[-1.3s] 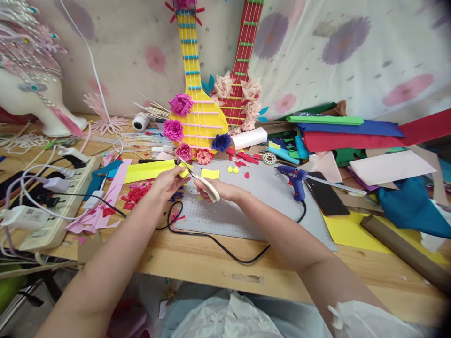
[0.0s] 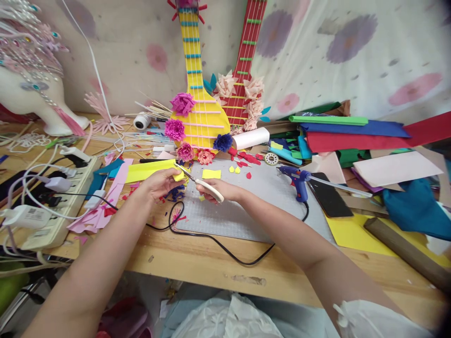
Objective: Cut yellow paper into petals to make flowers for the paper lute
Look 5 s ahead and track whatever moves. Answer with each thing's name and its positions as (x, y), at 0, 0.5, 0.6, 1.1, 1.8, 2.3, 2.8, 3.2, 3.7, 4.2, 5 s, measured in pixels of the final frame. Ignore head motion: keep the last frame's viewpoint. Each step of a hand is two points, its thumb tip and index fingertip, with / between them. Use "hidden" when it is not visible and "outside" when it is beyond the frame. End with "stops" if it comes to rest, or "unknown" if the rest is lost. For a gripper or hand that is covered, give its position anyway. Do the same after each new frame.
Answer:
white-handled scissors: (198, 181) (200, 184) (201, 184) (203, 183) (200, 183) (204, 184) (211, 182) (205, 182) stops
small yellow paper piece: (179, 175) (174, 176) (178, 177) (184, 180) (179, 181) (183, 177) (191, 176) (187, 177) (183, 175) (186, 176) (181, 175)
left hand: (181, 173)/(181, 170) (176, 174)/(175, 170) (179, 175)/(179, 171) (187, 178)/(187, 174) (183, 179)/(182, 176) (188, 175)/(186, 174) (195, 177)/(191, 172) (189, 177)/(186, 170) (185, 172)/(182, 170) (189, 170)/(184, 172) (182, 172)/(179, 171)
right hand: (193, 190)/(203, 193) (195, 191)/(204, 197) (196, 193)/(207, 197) (200, 194)/(211, 195) (197, 194)/(207, 193) (200, 194)/(209, 195) (209, 195)/(217, 187) (203, 195)/(212, 187) (200, 190)/(209, 187) stops

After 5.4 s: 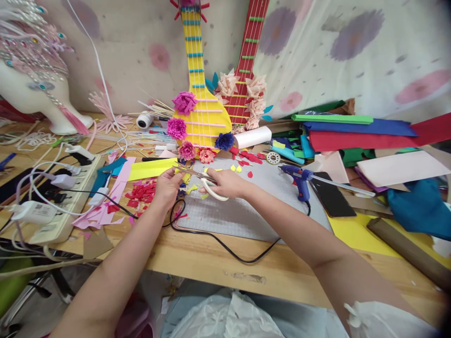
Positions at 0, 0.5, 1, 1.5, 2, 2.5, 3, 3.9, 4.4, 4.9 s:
white-handled scissors: (202, 178) (203, 178) (217, 160) (219, 157) (225, 156) (223, 166) (225, 157) (220, 155) (212, 174) (203, 177)
small yellow paper piece: (185, 177) (185, 176) (199, 176) (204, 173) (210, 172) (216, 177) (210, 168) (204, 168) (185, 153) (186, 162)
left hand: (187, 172)/(185, 169) (186, 172)/(183, 170) (201, 172)/(197, 172) (206, 174)/(204, 173) (213, 174)/(208, 173) (215, 175)/(212, 173) (215, 170)/(213, 170) (206, 168)/(201, 170) (185, 155)/(183, 155) (187, 165)/(194, 165)
right hand: (199, 190)/(208, 182) (200, 188)/(210, 182) (198, 174)/(209, 168) (206, 175)/(215, 165) (213, 173)/(219, 168) (214, 175)/(216, 176) (210, 171)/(221, 166) (206, 168)/(217, 164) (205, 186)/(215, 187) (195, 190)/(208, 183)

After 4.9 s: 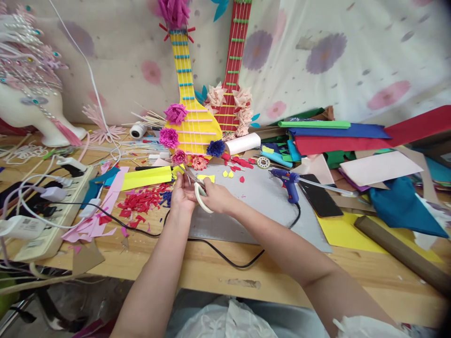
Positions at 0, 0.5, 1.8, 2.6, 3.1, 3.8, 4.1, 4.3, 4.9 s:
white-handled scissors: (196, 184) (196, 186) (189, 182) (188, 181) (206, 180) (211, 177) (211, 177) (210, 177) (197, 182)
small yellow paper piece: (179, 170) (177, 174) (170, 171) (163, 175) (187, 165) (197, 164) (198, 165) (196, 165) (181, 170)
left hand: (180, 173)/(186, 172) (178, 179)/(181, 171) (176, 172)/(182, 166) (163, 178)/(164, 180) (190, 164)/(185, 170) (199, 163)/(195, 168) (199, 165)/(196, 167) (197, 165)/(195, 166) (183, 170)/(180, 171)
right hand: (188, 198)/(201, 190) (191, 199)/(204, 190) (185, 193)/(197, 181) (180, 188)/(191, 192) (202, 189)/(208, 195) (204, 181)/(210, 188) (204, 181)/(210, 187) (203, 182)/(209, 187) (191, 188)/(201, 192)

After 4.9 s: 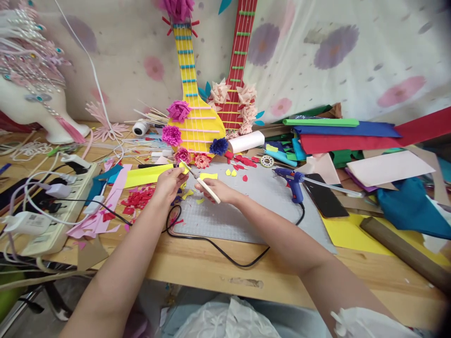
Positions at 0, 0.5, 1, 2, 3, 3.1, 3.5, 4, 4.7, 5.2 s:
white-handled scissors: (199, 180) (196, 183) (198, 184) (192, 184) (216, 161) (215, 161) (216, 161) (218, 163) (227, 185) (226, 185)
small yellow paper piece: (184, 168) (180, 172) (185, 175) (174, 179) (202, 175) stops
left hand: (185, 169)/(183, 170) (180, 173)/(178, 173) (185, 176)/(185, 174) (176, 179)/(175, 175) (204, 179)/(200, 175) (204, 179)/(201, 173) (205, 177)/(200, 175) (204, 175)/(199, 172) (207, 173)/(201, 170) (207, 175)/(202, 173)
right hand: (193, 186)/(203, 191) (189, 190)/(201, 193) (193, 190)/(204, 196) (186, 191)/(197, 195) (204, 179)/(212, 171) (204, 179)/(212, 172) (203, 180)/(212, 172) (208, 181)/(217, 177) (223, 195)/(231, 196) (221, 194)/(228, 194)

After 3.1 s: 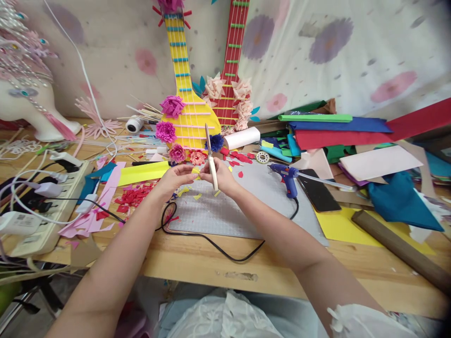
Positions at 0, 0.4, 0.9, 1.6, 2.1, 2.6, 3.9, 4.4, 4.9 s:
white-handled scissors: (210, 158) (210, 158) (213, 160) (221, 181) (220, 181) (216, 181) (214, 161) (218, 165) (252, 164)
small yellow paper piece: (196, 172) (196, 173) (199, 173) (199, 170) (198, 170) (193, 172) (201, 175) (209, 180) (219, 170)
left hand: (198, 175)/(196, 170) (199, 173)/(195, 172) (198, 171)/(194, 169) (201, 170)/(196, 167) (202, 171)/(197, 169) (197, 173)/(190, 171) (203, 176)/(196, 174) (211, 184)/(206, 178) (222, 169)/(215, 165)
right hand: (198, 176)/(207, 168) (197, 177)/(207, 168) (203, 177)/(212, 173) (217, 192)/(226, 192) (215, 190)/(222, 190) (212, 195)/(222, 190) (200, 180)/(211, 172) (209, 188)/(217, 178) (240, 181)/(247, 176)

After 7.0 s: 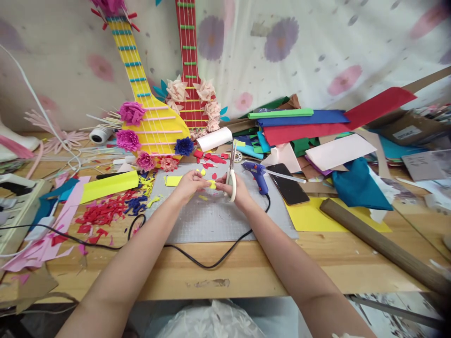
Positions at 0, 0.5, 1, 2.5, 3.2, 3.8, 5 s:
white-handled scissors: (232, 170) (228, 170) (219, 167) (189, 183) (175, 186) (165, 186) (163, 188)
small yellow paper piece: (212, 184) (210, 186) (203, 186) (165, 178) (145, 187) (136, 190) (134, 192)
left hand: (214, 183)/(201, 177) (211, 185)/(198, 178) (205, 183)/(190, 177) (170, 181)/(155, 176) (151, 189)/(137, 182) (139, 194)/(126, 187) (137, 196)/(123, 191)
right hand: (214, 184)/(224, 179) (211, 185)/(221, 180) (202, 185)/(214, 178) (184, 196)/(195, 185) (170, 200)/(183, 189) (160, 201)/(172, 189) (158, 203)/(171, 191)

